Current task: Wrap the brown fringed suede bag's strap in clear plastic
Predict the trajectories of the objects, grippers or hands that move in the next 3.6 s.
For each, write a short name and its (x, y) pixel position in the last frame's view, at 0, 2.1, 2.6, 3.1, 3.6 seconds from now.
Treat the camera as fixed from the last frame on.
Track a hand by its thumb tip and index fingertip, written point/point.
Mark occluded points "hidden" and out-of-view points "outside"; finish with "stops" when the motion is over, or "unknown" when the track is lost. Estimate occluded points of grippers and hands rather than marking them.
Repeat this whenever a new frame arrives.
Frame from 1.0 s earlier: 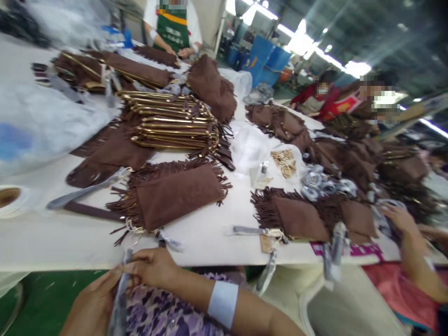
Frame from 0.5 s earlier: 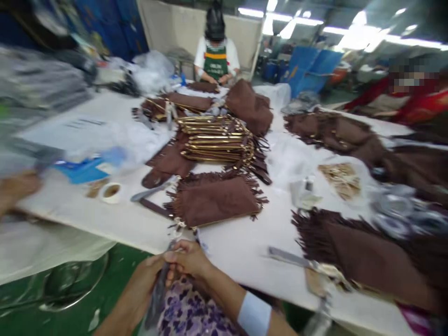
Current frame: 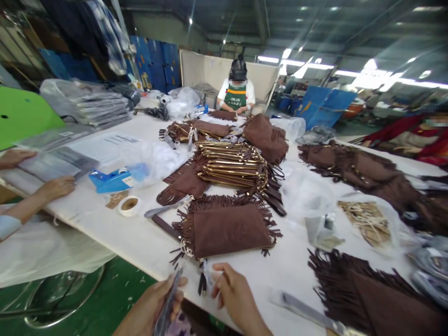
brown fringed suede bag: (230, 231) (195, 138) (211, 129) stops
brown fringed suede bag: hidden hidden (220, 212) (222, 239) (231, 243)
right hand: (215, 276)/(212, 271) (210, 111)/(212, 115) (225, 160)/(223, 158) (242, 231)/(243, 218) (206, 247)/(205, 228)

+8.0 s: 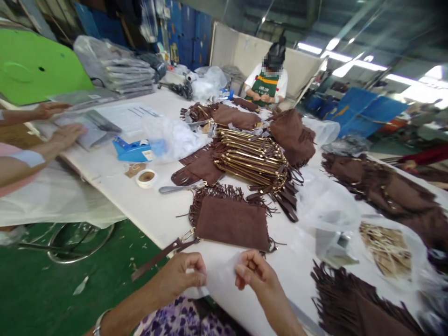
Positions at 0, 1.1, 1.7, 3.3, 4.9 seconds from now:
clear plastic strap sleeve: (220, 275) (144, 324) (139, 331) (144, 309) (107, 316)
left hand: (207, 280)/(203, 280) (122, 330)/outside outside (137, 305)/(132, 326) (111, 303)/(111, 317)
right hand: (239, 265)/(241, 266) (169, 284)/(175, 299) (173, 299)/(174, 310) outside (140, 270)/(145, 271)

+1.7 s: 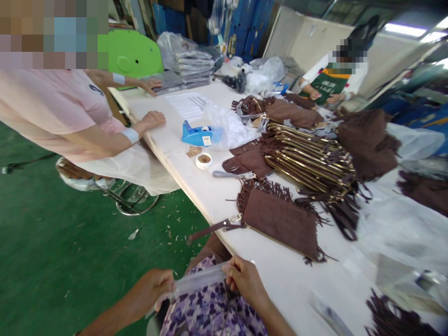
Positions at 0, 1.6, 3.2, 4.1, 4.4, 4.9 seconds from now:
clear plastic strap sleeve: (199, 279) (206, 265) (177, 259) (198, 251) (188, 252) (186, 265)
left hand: (179, 281)/(168, 297) (201, 259)/(196, 273) (181, 250)/(178, 261) (203, 240)/(201, 251) (194, 242)/(191, 252) (206, 249)/(202, 258)
right hand: (226, 267)/(227, 276) (243, 289)/(236, 305) (204, 234)/(204, 236) (217, 243)/(215, 250) (235, 244)/(233, 240) (237, 242)/(232, 236)

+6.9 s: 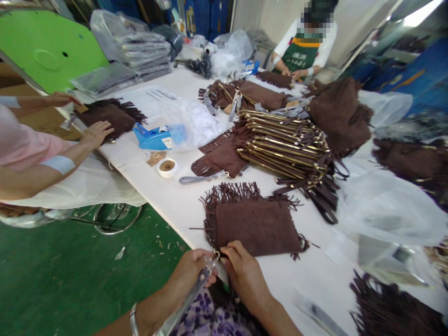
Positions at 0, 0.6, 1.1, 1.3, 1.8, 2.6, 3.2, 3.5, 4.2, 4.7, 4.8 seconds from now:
brown fringed suede bag: (255, 227) (255, 229) (253, 229) (251, 231) (250, 233) stops
clear plastic strap sleeve: (188, 299) (195, 290) (192, 292) (180, 301) (176, 312) (171, 313) (169, 311) (169, 313) (170, 317) (165, 322) (163, 325)
left hand: (213, 253)/(216, 259) (216, 250)/(217, 256) (216, 249)/(214, 259) (208, 255)/(210, 256) (194, 288)/(192, 292) (189, 288)/(189, 296) (189, 288)/(187, 294) (187, 292)/(188, 298) (193, 285)/(192, 301) (190, 297)/(193, 301) (190, 299)/(194, 302)
right hand: (228, 258)/(220, 251) (225, 262)/(217, 264) (221, 263)/(215, 267) (219, 262)/(214, 265) (222, 255)/(217, 258) (192, 287)/(197, 299) (200, 289)/(201, 298) (197, 288)/(198, 297) (196, 292)/(200, 303) (201, 301)/(193, 290) (200, 297)/(192, 293)

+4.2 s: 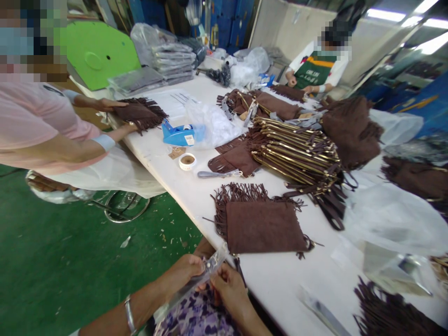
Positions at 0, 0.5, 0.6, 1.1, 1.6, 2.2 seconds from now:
clear plastic strap sleeve: (189, 288) (186, 290) (184, 293) (196, 278) (194, 280) (183, 287)
left hand: (211, 262)/(208, 278) (208, 273)/(209, 278) (208, 274)/(211, 278) (210, 279)/(207, 282) (198, 284)/(205, 278) (202, 276)/(204, 279)
right hand: (211, 272)/(214, 282) (217, 278)/(209, 268) (215, 275)/(208, 271) (216, 272)/(211, 277) (210, 269)/(209, 271) (216, 273)/(206, 267)

